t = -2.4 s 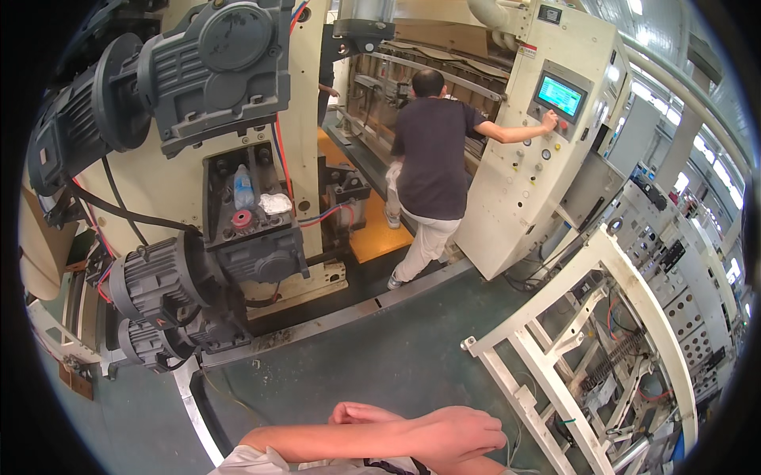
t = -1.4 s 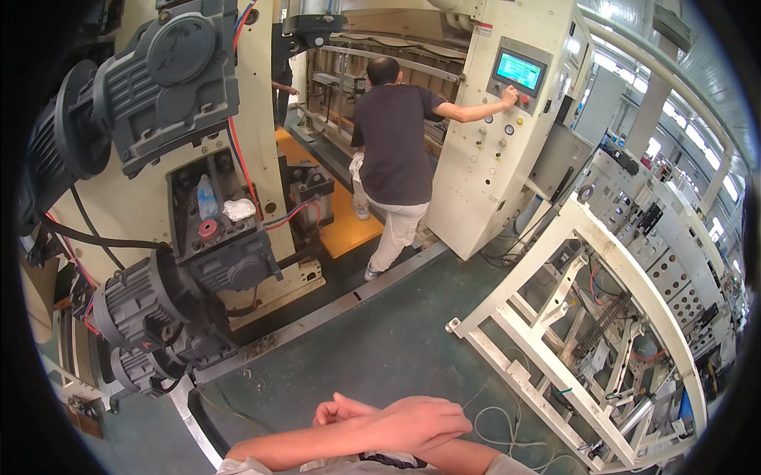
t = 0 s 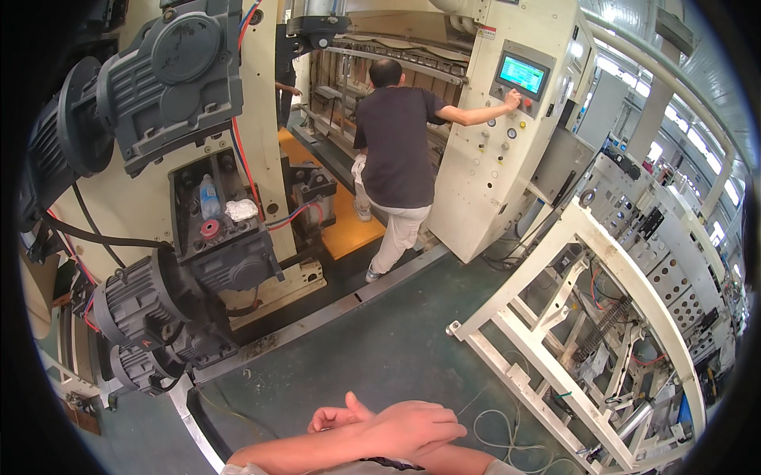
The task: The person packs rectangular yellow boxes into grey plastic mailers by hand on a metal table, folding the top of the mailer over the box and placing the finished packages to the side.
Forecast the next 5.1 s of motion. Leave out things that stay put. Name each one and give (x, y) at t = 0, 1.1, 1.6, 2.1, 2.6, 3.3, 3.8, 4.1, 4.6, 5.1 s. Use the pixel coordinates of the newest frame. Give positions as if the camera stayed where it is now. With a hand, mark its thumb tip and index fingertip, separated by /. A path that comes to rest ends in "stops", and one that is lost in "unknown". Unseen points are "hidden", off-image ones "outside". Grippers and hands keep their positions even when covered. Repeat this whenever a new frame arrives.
left hand: (445, 440)/(461, 431) (468, 446)/(481, 439) (423, 430)/(435, 423) (295, 472)/(291, 470) (341, 404)/(341, 402) (303, 401)/(306, 401) (314, 404)/(316, 402) (313, 411)/(315, 410) (356, 401)/(359, 399) (287, 387)/(288, 389)
right hand: (352, 392)/(319, 429) (319, 413)/(305, 436) (363, 389)/(356, 404) (458, 457)/(461, 461) (443, 423)/(440, 429) outside (420, 470)/(420, 473) (436, 473)/(435, 474) (438, 473)/(441, 474) outside

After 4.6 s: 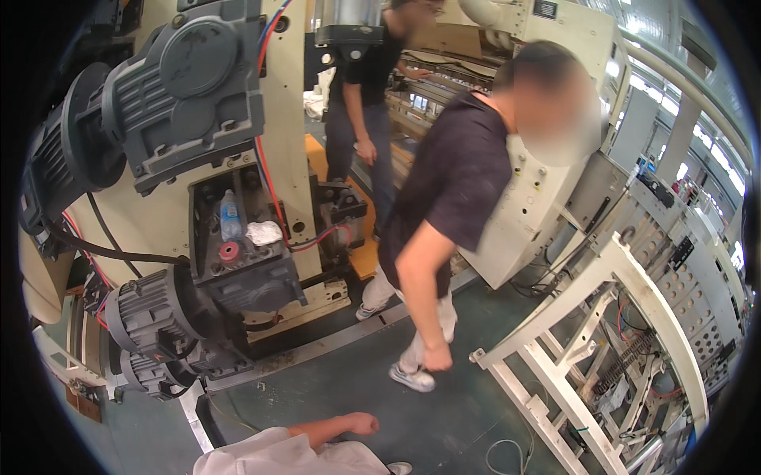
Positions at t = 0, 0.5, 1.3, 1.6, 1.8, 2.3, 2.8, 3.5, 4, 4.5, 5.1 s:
left hand: (373, 432)/(376, 431) (302, 410)/(303, 411) (329, 406)/(329, 406) (330, 404)/(330, 403) (347, 412)/(346, 411) (378, 421)/(378, 421) (385, 391)/(386, 392) (390, 404)/(390, 405) (364, 423)/(365, 423) (370, 449)/(371, 448) (418, 474)/(416, 474)
right hand: outside outside outside outside outside outside outside outside outside outside (248, 425)/(244, 422)

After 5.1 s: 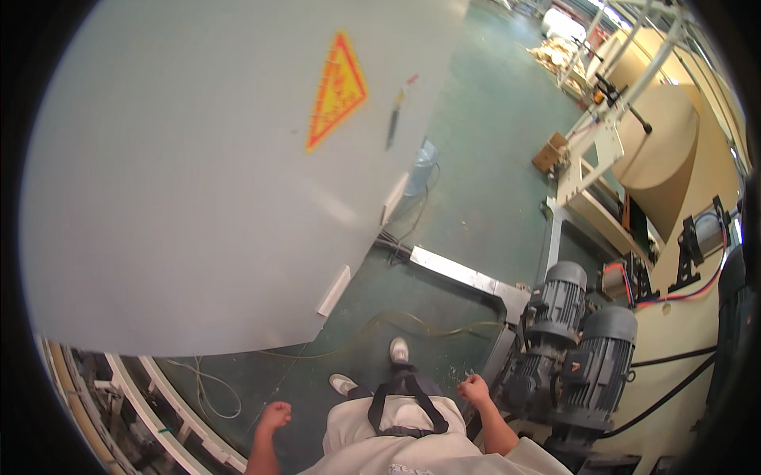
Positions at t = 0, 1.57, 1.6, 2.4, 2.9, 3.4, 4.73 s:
left hand: (289, 410)/(290, 408) (459, 155)/(457, 158) (461, 149)/(459, 151) (448, 117)/(449, 121) (411, 47)/(409, 48) (410, 65)/(410, 68) (301, 33)/(302, 35)
right hand: (461, 386)/(464, 386) (548, 224)/(547, 224) (548, 221)/(547, 222) (520, 88)/(519, 88) (473, 77)/(474, 79) (424, 34)/(424, 35) (297, 15)/(295, 17)

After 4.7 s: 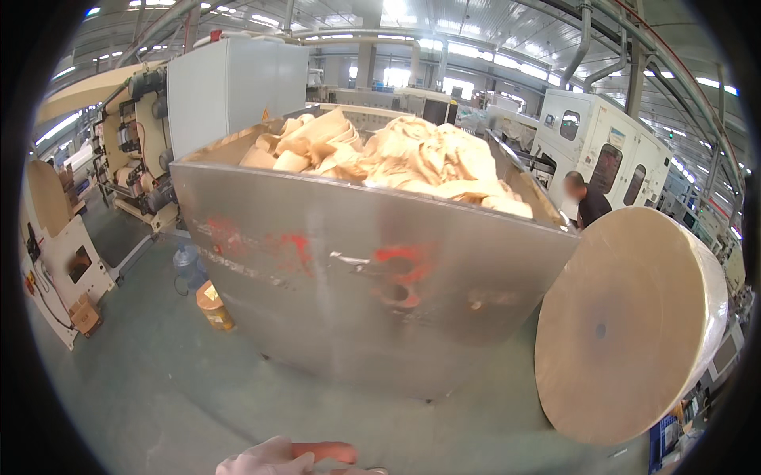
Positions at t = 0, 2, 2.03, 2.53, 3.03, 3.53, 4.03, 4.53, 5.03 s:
left hand: (359, 456)/(358, 455) (606, 443)/(600, 444) (609, 443)/(603, 445) (614, 452)/(614, 453) (691, 399)/(689, 400) (681, 403)/(679, 404) (699, 378)/(698, 379) (693, 370)/(691, 371) (713, 357)/(712, 359)

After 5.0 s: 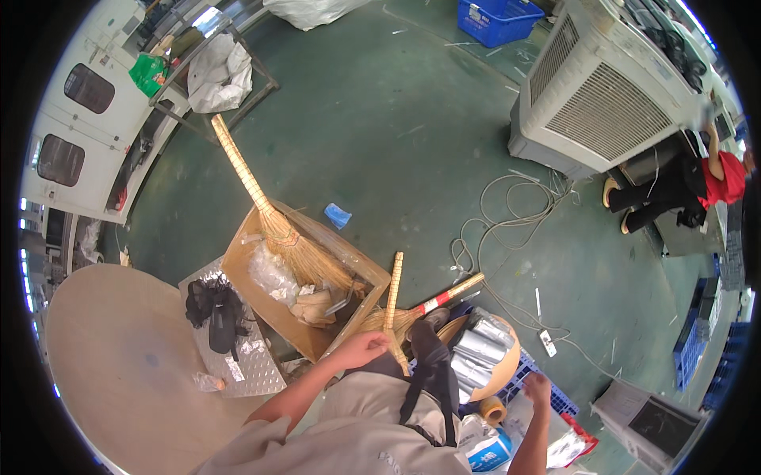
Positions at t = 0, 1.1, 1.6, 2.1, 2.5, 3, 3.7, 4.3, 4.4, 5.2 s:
left hand: (384, 348)/(388, 342) (332, 172)/(336, 177) (322, 125)/(330, 129) (279, 134)/(282, 138) (257, 116)/(259, 121) (271, 85)/(273, 90) (258, 91)/(260, 95) outside outside outside
right hand: (529, 376)/(527, 376) (461, 99)/(463, 106) (409, 54)/(410, 58) (334, 33)/(339, 36) (323, 43)/(325, 45) (254, 51)/(257, 51) (300, 46)/(302, 48) (186, 30)/(192, 32) stops

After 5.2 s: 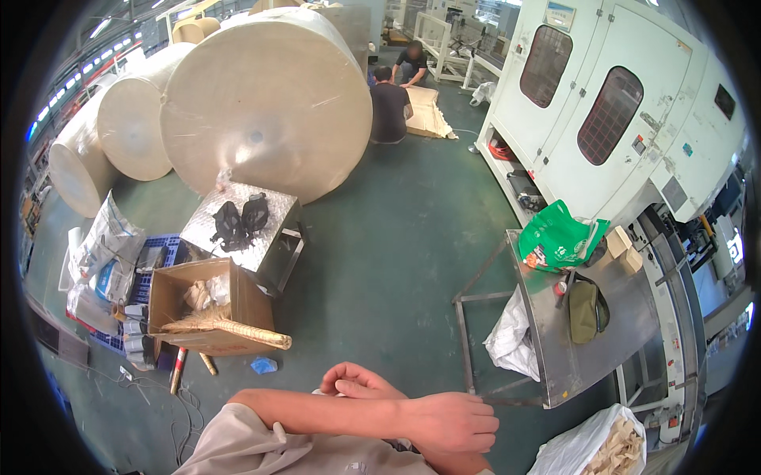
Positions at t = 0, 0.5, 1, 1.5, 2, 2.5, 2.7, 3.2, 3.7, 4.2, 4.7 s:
left hand: (476, 444)/(471, 438) (443, 450)/(441, 441) (505, 439)/(505, 434) (534, 432)/(534, 427) (543, 433)/(540, 429) (534, 431)/(537, 426) (528, 426)/(528, 422) (351, 440)/(344, 437) (313, 456)/(309, 453) outside (263, 470)/(263, 468)
right hand: (337, 382)/(331, 384) (303, 386)/(298, 382) (369, 417)/(358, 411) (412, 438)/(395, 436) (426, 433)/(406, 437) (405, 423)/(392, 442) (410, 418)/(399, 434) (463, 431)/(467, 435) (427, 421)/(428, 422) (390, 440)/(396, 438) (370, 431)/(376, 430)

